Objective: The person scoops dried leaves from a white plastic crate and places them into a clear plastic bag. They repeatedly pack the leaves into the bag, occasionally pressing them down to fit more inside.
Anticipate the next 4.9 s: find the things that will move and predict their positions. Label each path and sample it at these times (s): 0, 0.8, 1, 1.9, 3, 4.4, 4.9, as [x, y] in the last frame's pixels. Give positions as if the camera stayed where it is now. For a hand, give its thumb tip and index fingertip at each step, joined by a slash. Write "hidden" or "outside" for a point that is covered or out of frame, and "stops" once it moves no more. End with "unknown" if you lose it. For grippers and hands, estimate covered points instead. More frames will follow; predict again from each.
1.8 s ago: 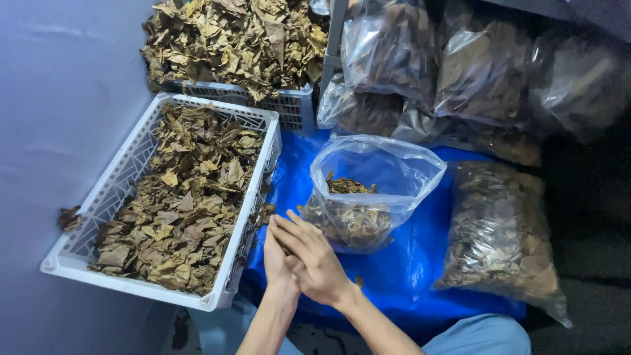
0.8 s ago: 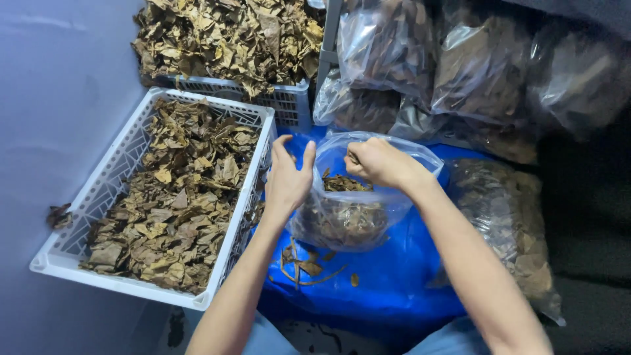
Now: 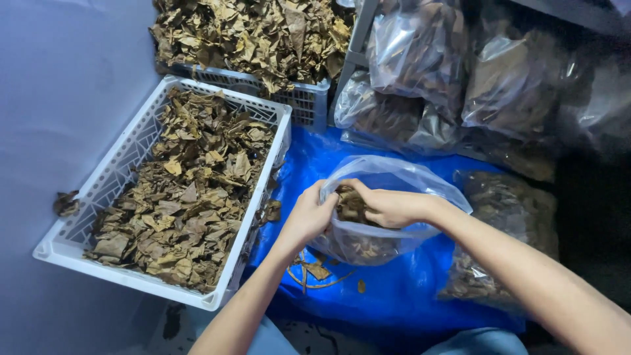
open clear plastic bag: [380, 211] [364, 223] [367, 218] [374, 212] [375, 207] [391, 195] [391, 195]
handful of dried leaves: hidden hidden hidden hidden hidden [206, 178] [223, 158]
left hand: [333, 197]/[339, 188] [320, 203]/[335, 186] [328, 195]/[336, 182] [325, 190]/[331, 173] [330, 182]/[320, 171] [204, 230]/[189, 197] [181, 205]/[181, 184]
right hand: [368, 215]/[348, 185] [351, 236]/[345, 233] [351, 228]/[347, 227] [358, 243]/[339, 225] [393, 201]/[391, 192] [214, 184]/[197, 161] [225, 165]/[217, 162]

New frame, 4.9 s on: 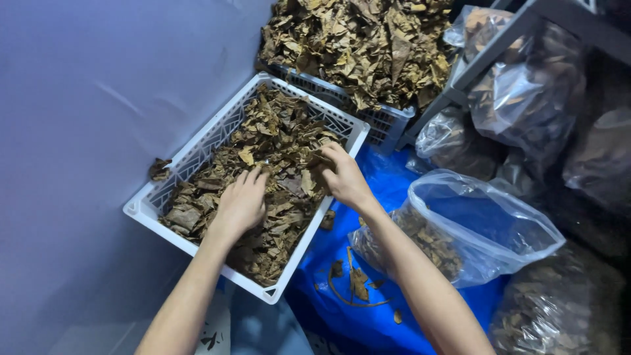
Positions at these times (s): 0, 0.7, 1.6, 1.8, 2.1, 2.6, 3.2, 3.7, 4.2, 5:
open clear plastic bag: [456, 233] [456, 233] [456, 233] [456, 233] [456, 233] [456, 233] [456, 233] [456, 233] [447, 242] [465, 267]
handful of dried leaves: [317, 163] [389, 235] [385, 261] [385, 262] [388, 258] [378, 255] [389, 248] [399, 250] [465, 230] hidden
left hand: [262, 194]/[265, 175] [383, 219]/[392, 210] [377, 234]/[397, 224] [358, 228]/[403, 219] [361, 228]/[388, 218] [362, 222]/[395, 218] [364, 231]/[387, 227] [392, 205]/[389, 240] [497, 226]/[461, 228] [448, 270]/[460, 271]
right hand: [317, 169]/[310, 165] [391, 254]/[384, 215] [401, 248]/[385, 224] [376, 258]/[372, 240] [379, 243]/[381, 252] [385, 249]/[371, 235] [380, 247]/[378, 215] [414, 275]/[426, 222] [494, 290]/[488, 280] [506, 307]/[492, 301]

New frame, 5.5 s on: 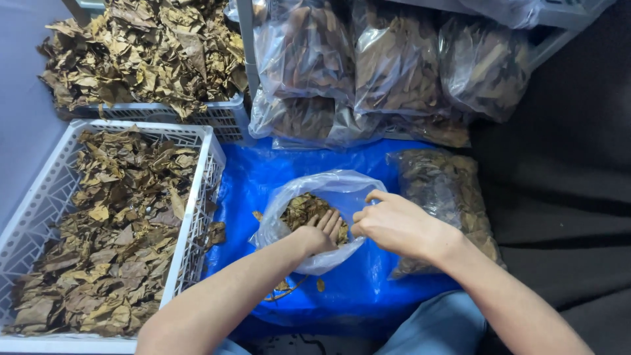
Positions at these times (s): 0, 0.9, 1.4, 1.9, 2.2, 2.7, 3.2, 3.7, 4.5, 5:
open clear plastic bag: [320, 219] [317, 215] [309, 215] [314, 194] stops
handful of dried leaves: hidden hidden hidden hidden hidden hidden [164, 223] [134, 207] [189, 230] [249, 260]
left hand: [335, 244]/[338, 221] [311, 241]/[333, 203] [266, 213]/[282, 199] [168, 208]/[176, 192] [113, 271]/[88, 243] [143, 290]/[120, 253] unknown
right hand: [368, 219]/[370, 230] [366, 239]/[364, 236] [364, 245]/[376, 230] [289, 217]/[289, 183] [194, 220]/[183, 200] [162, 256]/[143, 221] [170, 227]/[162, 226] [136, 204]/[130, 202] [178, 234]/[182, 229] [261, 274]/[244, 251]

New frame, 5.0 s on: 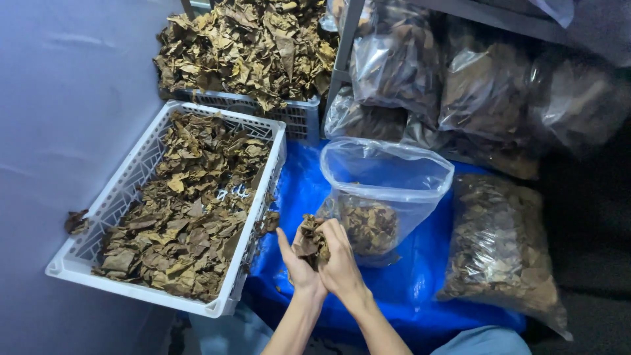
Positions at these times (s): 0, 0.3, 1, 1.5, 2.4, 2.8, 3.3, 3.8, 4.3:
open clear plastic bag: [380, 200] [380, 200] [380, 200] [380, 200] [380, 200] [380, 200] [380, 200] [377, 201] [376, 216]
handful of dried leaves: [312, 242] [312, 242] [307, 240] [297, 248] [305, 251] [301, 244] [296, 210] [383, 201] [373, 216]
left hand: [279, 232]/[312, 219] [304, 228]/[311, 228] [300, 224]/[306, 212] [302, 227]/[316, 219] [279, 232]/[311, 212] [277, 231]/[308, 227] [275, 170]/[283, 205] [388, 201]/[381, 195] [382, 222]/[377, 203]
right hand: [322, 256]/[311, 232] [318, 253]/[311, 230] [304, 245]/[300, 219] [296, 249]/[285, 238] [295, 246]/[293, 241] [295, 248]/[283, 214] [381, 167]/[393, 148] [418, 232]/[415, 230] [404, 275]/[401, 249]

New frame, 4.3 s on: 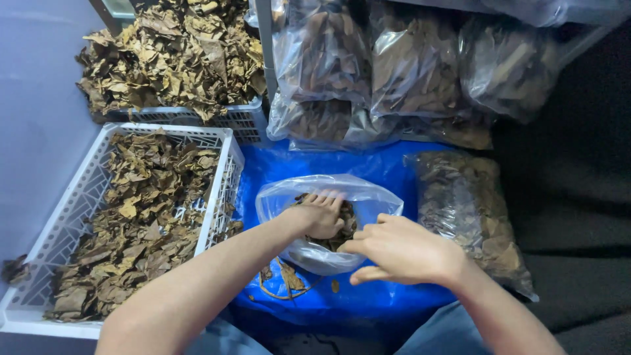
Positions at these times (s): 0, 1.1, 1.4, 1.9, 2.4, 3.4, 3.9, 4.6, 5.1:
open clear plastic bag: [327, 222] [329, 228] [331, 221] [320, 221] [325, 216] [337, 193] stops
handful of dried leaves: hidden hidden hidden hidden hidden hidden hidden [149, 215] [151, 195]
left hand: [342, 223]/[337, 202] [351, 236]/[342, 214] [355, 224]/[341, 199] [294, 225]/[304, 209] [282, 208]/[305, 188] [154, 270]/[130, 239] [165, 277]/[139, 243] [166, 279]/[138, 241] [129, 257]/[131, 246]
right hand: [353, 284]/[352, 255] [382, 196]/[380, 199] [369, 188]/[371, 170] [354, 192]/[342, 162] [365, 227]/[356, 184] [194, 236]/[189, 226] [174, 261]/[141, 239] [164, 210]/[147, 207] [172, 184]/[149, 183]

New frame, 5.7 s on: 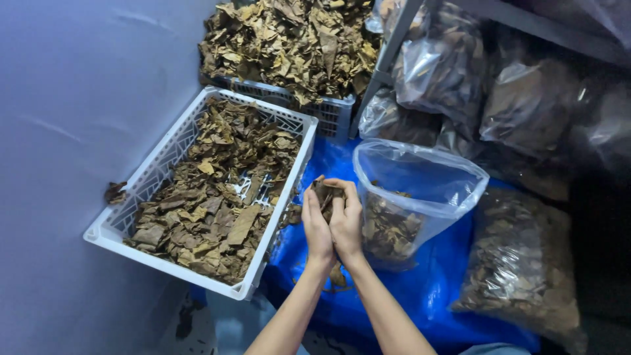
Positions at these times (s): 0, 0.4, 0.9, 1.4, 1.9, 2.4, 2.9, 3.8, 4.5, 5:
open clear plastic bag: [410, 202] [410, 202] [410, 202] [410, 202] [410, 202] [410, 202] [396, 208] [415, 241] [401, 239] [409, 220]
handful of dried leaves: [327, 197] [335, 227] [336, 235] [335, 237] [347, 255] [377, 231] [404, 193] hidden hidden hidden
left hand: [310, 191]/[307, 188] [316, 211]/[334, 216] [334, 219]/[345, 223] [331, 217]/[351, 216] [324, 218]/[367, 209] [322, 207]/[359, 190] [375, 177]/[372, 173] [374, 197]/[379, 222] [366, 192]/[384, 202] [372, 186]/[371, 165]
right hand: [337, 196]/[321, 184] [329, 228]/[326, 223] [341, 223]/[333, 197] [335, 232]/[324, 217] [331, 275]/[329, 230] [365, 230]/[368, 215] [407, 202]/[420, 202] [377, 230]/[365, 210] [374, 261]/[362, 240] [378, 256]/[356, 224]

